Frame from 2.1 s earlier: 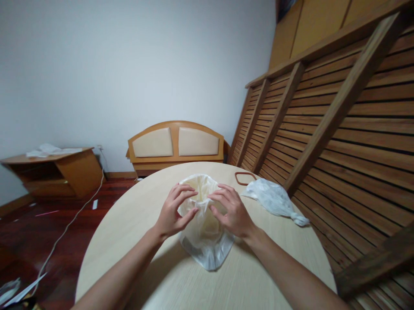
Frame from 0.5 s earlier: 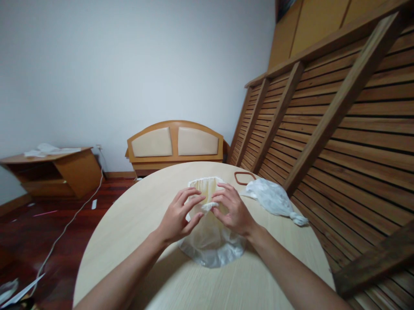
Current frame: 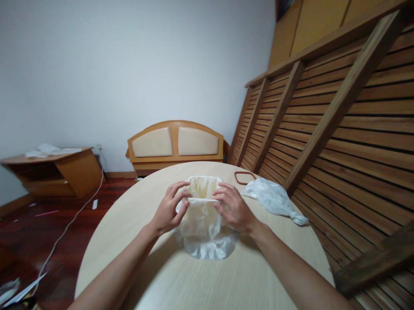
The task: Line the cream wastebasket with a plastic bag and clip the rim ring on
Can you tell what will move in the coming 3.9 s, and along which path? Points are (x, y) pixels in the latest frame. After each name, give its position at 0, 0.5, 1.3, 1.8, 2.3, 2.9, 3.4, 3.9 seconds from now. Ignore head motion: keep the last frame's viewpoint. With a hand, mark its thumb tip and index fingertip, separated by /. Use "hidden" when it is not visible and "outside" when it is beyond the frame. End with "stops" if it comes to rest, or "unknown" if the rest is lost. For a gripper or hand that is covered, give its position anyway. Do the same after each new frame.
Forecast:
left hand: (188, 202)/(193, 198) (192, 202)/(199, 197) (200, 213)/(204, 205) (201, 213)/(205, 202) (200, 210)/(206, 203) (201, 212)/(204, 205) stops

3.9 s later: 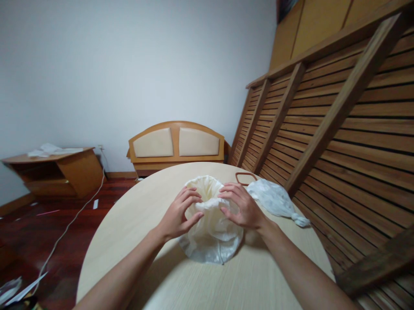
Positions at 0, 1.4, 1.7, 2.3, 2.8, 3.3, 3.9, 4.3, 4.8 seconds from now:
cream wastebasket: (207, 211) (205, 208) (202, 206) (198, 204) stops
translucent white plastic liner bag: (209, 220) (207, 217) (206, 215) (202, 211) stops
left hand: (202, 213)/(203, 204) (196, 204)/(198, 199) (195, 201)/(195, 197) (195, 199)/(194, 196) (197, 200)/(197, 195) (194, 200)/(195, 195) stops
right hand: (221, 208)/(217, 198) (215, 210)/(212, 197) (216, 206)/(218, 196) (206, 211)/(210, 214) (215, 210)/(218, 212) (208, 209)/(215, 212) (212, 207)/(205, 191) (211, 208)/(204, 194) (212, 208)/(203, 194)

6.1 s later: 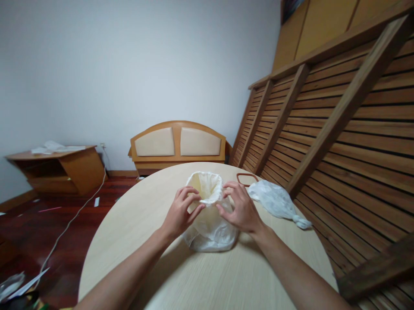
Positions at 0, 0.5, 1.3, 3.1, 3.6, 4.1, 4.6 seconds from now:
right hand: (219, 204)/(222, 198) (219, 209)/(219, 210) (220, 203)/(216, 196) (220, 231)/(214, 204) (224, 228)/(222, 191) (215, 226)/(218, 188) (222, 208)/(217, 203)

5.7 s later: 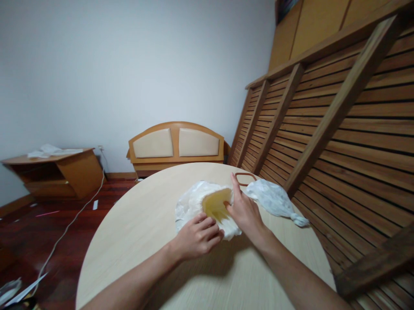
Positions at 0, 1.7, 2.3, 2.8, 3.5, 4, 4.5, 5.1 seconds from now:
cream wastebasket: (214, 212) (215, 212) (210, 209) (209, 205) (203, 206) stops
left hand: (222, 238)/(221, 235) (220, 236)/(218, 234) (214, 225)/(212, 225) (208, 217)/(209, 216) (197, 207)/(199, 205) (202, 205)/(204, 204) (201, 205)/(204, 205) (198, 204)/(201, 204)
right hand: (229, 202)/(232, 174) (217, 210)/(213, 212) (227, 192)/(224, 190) (225, 192)/(224, 179) (219, 204)/(214, 203) (218, 204)/(213, 204) (218, 205)/(213, 204) (215, 203)/(211, 199)

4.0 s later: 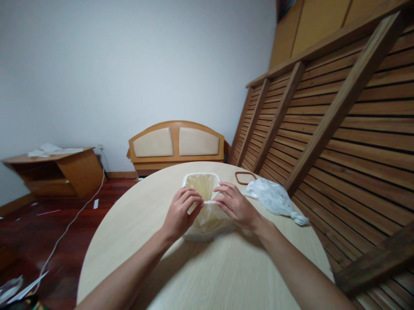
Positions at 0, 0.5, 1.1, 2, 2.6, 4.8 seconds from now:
left hand: (201, 203)/(204, 203) (201, 203)/(204, 203) (198, 203)/(200, 203) (198, 203)/(203, 201) (195, 200)/(200, 196) (199, 213)/(178, 182)
right hand: (218, 203)/(213, 203) (218, 204)/(213, 203) (215, 202)/(211, 198) (218, 197)/(215, 196) (218, 200)/(214, 187) unknown

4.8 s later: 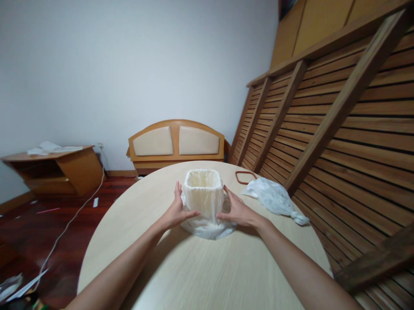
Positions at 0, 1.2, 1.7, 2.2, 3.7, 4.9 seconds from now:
cream wastebasket: (203, 199) (204, 203) (206, 205) (205, 204) (205, 205) (207, 208)
translucent white plastic liner bag: (205, 207) (207, 209) (210, 210) (210, 210) (210, 211) (209, 225)
left hand: (199, 213)/(178, 181) (196, 201)/(196, 195) (207, 210)/(211, 204) (208, 212)/(209, 210) (210, 214)/(210, 213) (199, 201)/(203, 197)

